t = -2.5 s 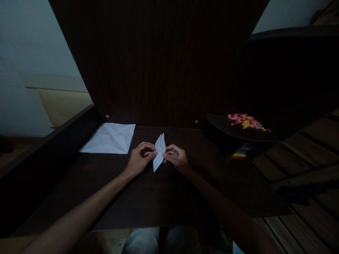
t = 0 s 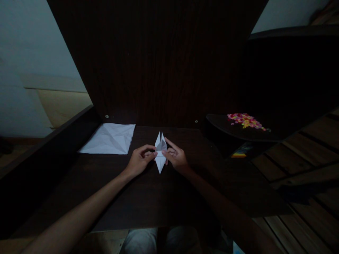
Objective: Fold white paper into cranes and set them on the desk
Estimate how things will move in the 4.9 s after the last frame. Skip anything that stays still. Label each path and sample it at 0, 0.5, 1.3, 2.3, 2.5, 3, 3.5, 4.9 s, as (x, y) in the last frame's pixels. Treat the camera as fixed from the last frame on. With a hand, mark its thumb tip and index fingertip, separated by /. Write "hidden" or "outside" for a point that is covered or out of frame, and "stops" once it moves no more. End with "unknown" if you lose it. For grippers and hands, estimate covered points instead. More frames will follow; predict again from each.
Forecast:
white paper crane: (160, 152) (160, 154) (160, 155) (160, 156) (159, 154) (160, 153) (160, 158) (159, 162)
left hand: (158, 154)/(157, 150) (157, 154)/(157, 152) (156, 153)/(155, 151) (160, 157)/(156, 160) (159, 155)/(157, 158) (158, 153)/(158, 155) (161, 156)/(160, 159) (164, 163)/(164, 160)
right hand: (163, 153)/(164, 138) (166, 153)/(160, 152) (162, 157)/(163, 152) (161, 156)/(165, 161) (161, 155)/(166, 154) (165, 150)/(167, 148) (167, 150)/(165, 155) (166, 151)/(168, 146)

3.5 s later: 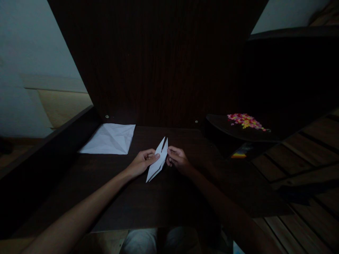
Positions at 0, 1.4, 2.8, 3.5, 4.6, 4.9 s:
left hand: (161, 157)/(159, 160) (163, 164)/(164, 160) (159, 157)/(160, 146) (160, 159)/(158, 144) (160, 156)/(153, 152) (160, 157)/(155, 154)
right hand: (167, 150)/(165, 155) (166, 152)/(168, 147) (168, 149)/(162, 146) (166, 151)/(164, 147) (167, 148)/(167, 144) (167, 149)/(167, 144)

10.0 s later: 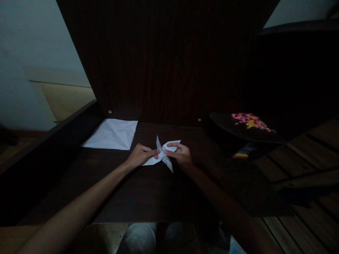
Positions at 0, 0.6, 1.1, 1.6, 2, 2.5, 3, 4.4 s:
left hand: (161, 151)/(157, 158) (162, 155)/(157, 159) (161, 152)/(158, 157) (162, 155)/(160, 152) (162, 156)/(159, 152) (162, 155)/(159, 151) (162, 156)/(160, 158) (161, 150)/(157, 156)
right hand: (164, 153)/(167, 146) (164, 153)/(167, 146) (169, 145)/(168, 143) (166, 148)/(167, 147) (166, 149)/(168, 146) (167, 148)/(169, 146) (167, 149)/(169, 147) (165, 150)/(168, 145)

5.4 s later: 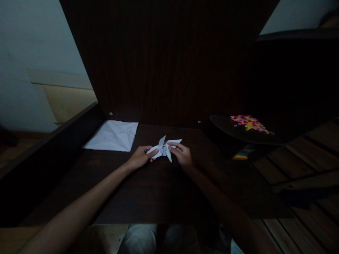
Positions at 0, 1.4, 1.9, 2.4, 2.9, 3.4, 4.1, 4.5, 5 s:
white paper crane: (165, 149) (162, 144) (163, 146) (196, 129) (196, 133) (196, 131) (195, 130) stops
left hand: (161, 151)/(158, 157) (158, 148)/(158, 151) (159, 149)/(159, 152) (157, 145)/(158, 150) (157, 145)/(157, 150) stops
right hand: (169, 148)/(168, 145) (171, 148)/(169, 147) (172, 146)/(173, 151) (202, 129)/(202, 133) (199, 133)/(203, 131) (200, 137)/(202, 133) (197, 136)/(200, 135) (199, 135)/(200, 135) (198, 133)/(199, 133)

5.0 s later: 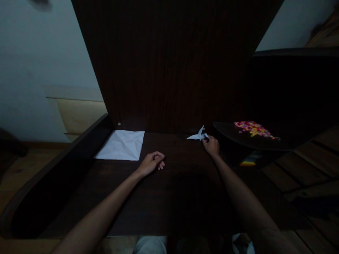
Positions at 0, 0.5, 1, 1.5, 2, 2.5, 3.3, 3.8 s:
left hand: (165, 156)/(164, 159) (165, 156)/(165, 158) (165, 156)/(164, 157) (165, 155)/(165, 157) (165, 156)/(164, 157) (152, 150)/(152, 148) (140, 147)/(138, 147) (139, 147)/(137, 148)
right hand: (203, 139)/(204, 140) (204, 139)/(206, 130) (203, 139)/(202, 133) (203, 138)/(202, 133) (203, 139)/(204, 133) (207, 142)/(213, 137) (193, 151)/(196, 158) (182, 154)/(187, 162)

